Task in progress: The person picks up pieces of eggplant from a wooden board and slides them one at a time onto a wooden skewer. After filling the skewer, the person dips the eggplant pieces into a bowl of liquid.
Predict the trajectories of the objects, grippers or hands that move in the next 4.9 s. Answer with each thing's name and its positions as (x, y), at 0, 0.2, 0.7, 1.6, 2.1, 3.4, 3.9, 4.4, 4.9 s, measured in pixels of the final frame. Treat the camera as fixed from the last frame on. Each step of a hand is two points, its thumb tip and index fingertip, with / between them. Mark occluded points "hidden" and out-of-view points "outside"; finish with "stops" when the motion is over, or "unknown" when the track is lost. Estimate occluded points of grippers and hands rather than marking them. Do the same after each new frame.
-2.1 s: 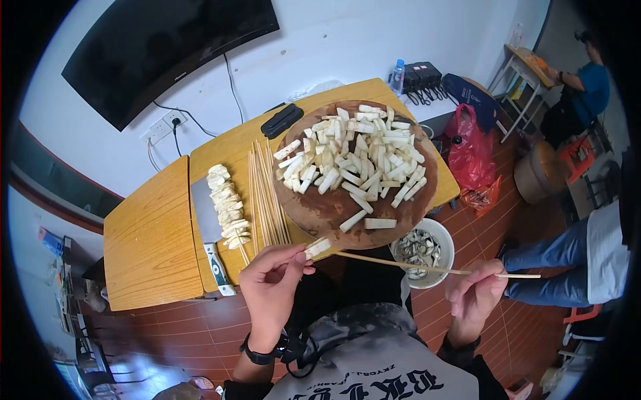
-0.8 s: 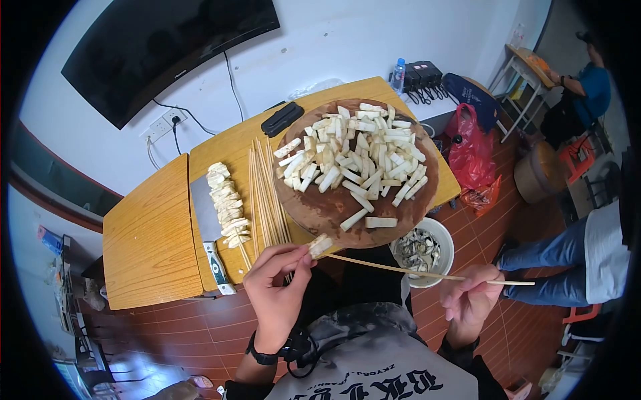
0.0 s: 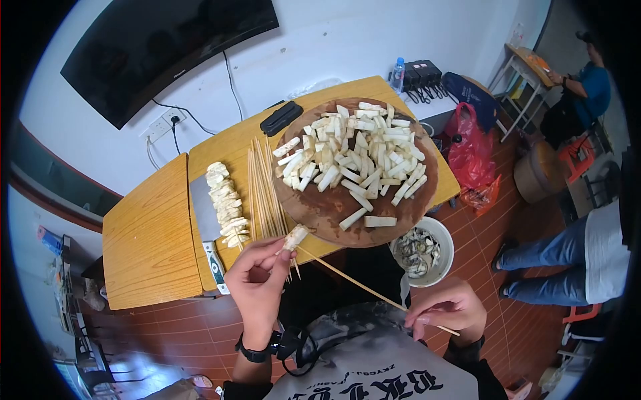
wooden skewer: (376, 294) (369, 286) (366, 283) (366, 285) (368, 286) (372, 288) (367, 284) (369, 291) (365, 298)
pair of browned eggplant strips: (295, 238) (290, 237) (283, 243) (286, 255) (291, 260) (300, 268) (292, 264) (285, 268) (280, 270)
left hand: (285, 256)/(283, 242) (282, 255)/(278, 240) (272, 257)/(268, 241) (275, 266)/(272, 252) (284, 270)/(278, 250) (294, 281)/(285, 263) (282, 272)/(284, 253) (281, 278)/(275, 253) (285, 282)/(276, 256)
right hand: (422, 318)/(411, 318) (412, 307)/(404, 305) (409, 299)/(400, 291) (411, 294)/(407, 296) (416, 293)/(409, 295) (414, 294)/(412, 295) (419, 292)/(413, 292) (431, 303)/(417, 296) (427, 311)/(415, 302)

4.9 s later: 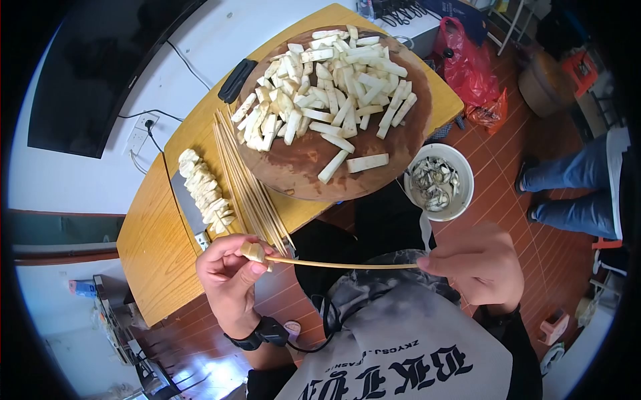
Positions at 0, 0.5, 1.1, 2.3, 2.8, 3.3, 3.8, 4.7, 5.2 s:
wooden skewer: (363, 267) (364, 276) (383, 257) (389, 253) (390, 256) (387, 258) (378, 262) (357, 253) (324, 259)
pair of browned eggplant strips: (254, 253) (258, 255) (288, 258) (299, 255) (305, 256) (325, 259) (333, 261) (317, 248) (378, 249)
left hand: (262, 267)/(247, 238) (264, 267)/(253, 242) (293, 273)/(279, 248) (297, 267)/(292, 239) (301, 267)/(295, 240) (322, 270)/(316, 243) (329, 275)/(321, 249) (313, 259)/(313, 242) (374, 267)/(369, 246)
right hand: (445, 274)/(427, 265) (440, 281)/(432, 275) (413, 261)/(393, 250) (421, 258)/(399, 247) (422, 260)/(399, 251) (419, 265)/(394, 254) (412, 265)/(399, 250) (433, 248)/(420, 241) (397, 261)/(397, 245)

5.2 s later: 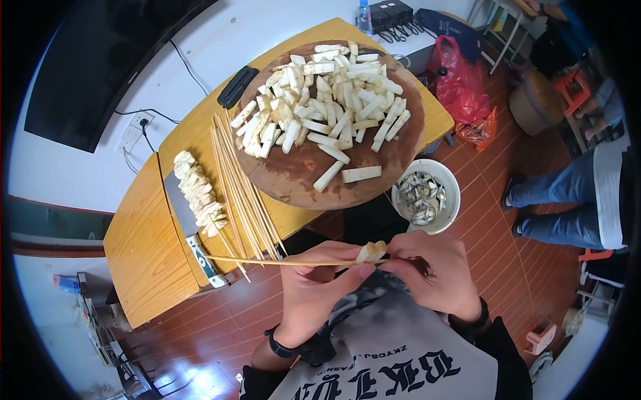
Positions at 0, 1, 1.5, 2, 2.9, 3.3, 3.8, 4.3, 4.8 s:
wooden skewer: (319, 263) (321, 203) (359, 203) (340, 236) (341, 237) (343, 243) (350, 243) (349, 243) (344, 241)
pair of browned eggplant strips: (371, 254) (405, 223) (438, 220) (411, 235) (408, 235) (415, 239) (422, 239) (420, 237) (415, 235)
pale eggplant strip: (327, 175) (327, 175) (291, 171) (224, 222) (223, 236) (230, 243) (239, 245) (236, 247) (232, 247)
left hand: (366, 272)/(362, 251) (308, 224)/(303, 193) (292, 189)/(286, 174) (225, 232)/(227, 207) (224, 246)/(222, 227) (233, 250)/(230, 236) (241, 254)/(234, 236) (237, 254)/(235, 241) (236, 255)/(234, 243)
right hand: (388, 266)/(388, 251) (446, 234)/(439, 233) (466, 229)/(462, 230) (441, 235)/(442, 239) (437, 236)/(441, 238) (444, 239)/(447, 240) (450, 237)/(453, 238) (450, 233)/(452, 234) (445, 232)/(448, 235)

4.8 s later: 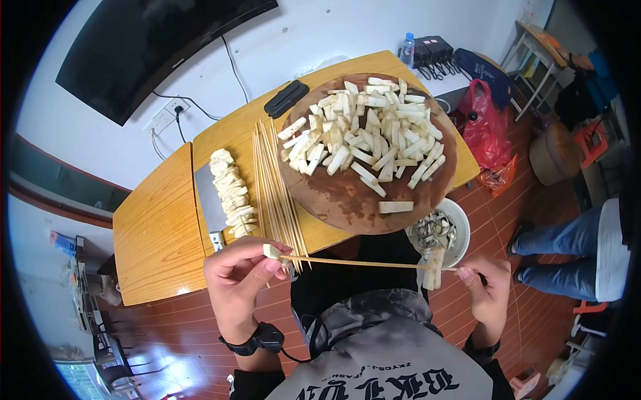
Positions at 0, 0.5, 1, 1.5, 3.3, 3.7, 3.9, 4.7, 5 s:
wooden skewer: (371, 264) (371, 266) (375, 269) (377, 269) (376, 273) (375, 272) (376, 275) (373, 279) (367, 286)
pair of browned eggplant strips: (434, 267) (434, 269) (436, 273) (439, 270) (438, 270) (437, 271) (439, 272) (437, 274) (428, 280)
pale eggplant strip: (273, 253) (274, 255) (278, 257) (282, 260) (279, 274) (277, 269) (278, 271) (290, 282) (307, 290)
left hand: (276, 261)/(276, 250) (277, 265)/(273, 249) (281, 265)/(279, 251) (285, 269)/(282, 254) (297, 278)/(287, 265) (290, 281)/(281, 264) (290, 282)/(285, 264) (298, 287)/(298, 273) (313, 295)/(315, 282)

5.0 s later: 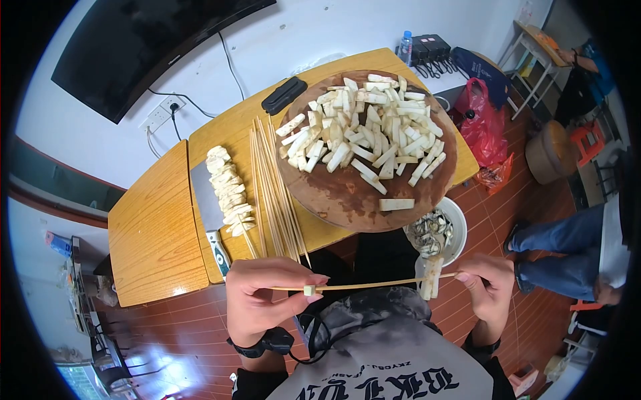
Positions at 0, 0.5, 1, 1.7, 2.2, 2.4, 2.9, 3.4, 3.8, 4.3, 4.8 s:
wooden skewer: (369, 285) (365, 295) (358, 282) (358, 289) (358, 289) (359, 289) (370, 280) (378, 275) (362, 278) (357, 276) (346, 283)
pair of browned eggplant strips: (431, 278) (430, 285) (425, 280) (427, 284) (428, 285) (431, 284) (433, 277) (436, 275) (416, 277) (409, 276) (407, 279)
pale eggplant strip: (309, 290) (330, 299) (326, 281) (319, 287) (324, 286) (328, 285) (336, 272) (344, 268) (374, 275) (387, 272) (393, 277)
left hand: (315, 295)/(318, 281) (336, 307)/(338, 289) (333, 294)/(328, 271) (325, 294)/(322, 281) (327, 295)/(327, 282) (331, 295)/(332, 281) (338, 281)/(341, 270) (342, 277)/(346, 268) (369, 282)/(375, 272) (387, 283)/(389, 270) (393, 294)/(394, 272)
right hand: (457, 273)/(459, 272) (456, 280)/(458, 279) (451, 279)/(454, 275) (454, 283)/(457, 279) (454, 284)/(458, 279) (456, 283)/(460, 278) (460, 280)/(465, 273) (466, 283)/(469, 272) (451, 291)/(452, 275) (447, 290)/(444, 274) (440, 283)/(440, 276)

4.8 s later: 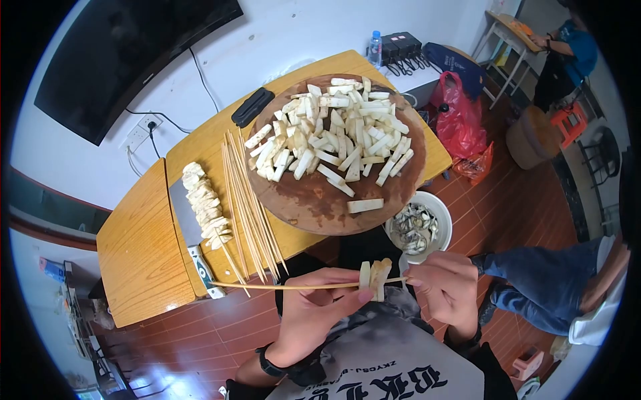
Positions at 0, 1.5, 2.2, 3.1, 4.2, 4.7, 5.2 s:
wooden skewer: (319, 287) (310, 289) (402, 213) (356, 250) (350, 251) stops
pair of browned eggplant strips: (380, 279) (375, 281) (473, 243) (426, 253) (417, 255) stops
pale eggplant strip: (365, 278) (360, 281) (463, 241) (414, 253) (404, 254) stops
thick pale eggplant strip: (366, 205) (366, 205) (369, 204) (257, 225) (248, 239) stops
left hand: (366, 295)/(365, 273) (358, 295)/(357, 277) (358, 221)/(363, 204) (253, 234)/(252, 214) (241, 247)/(240, 227) stops
right hand: (415, 281)/(413, 273) (408, 280)/(408, 276) (489, 251)/(486, 252) (451, 255)/(451, 255) (439, 258)/(441, 257) stops

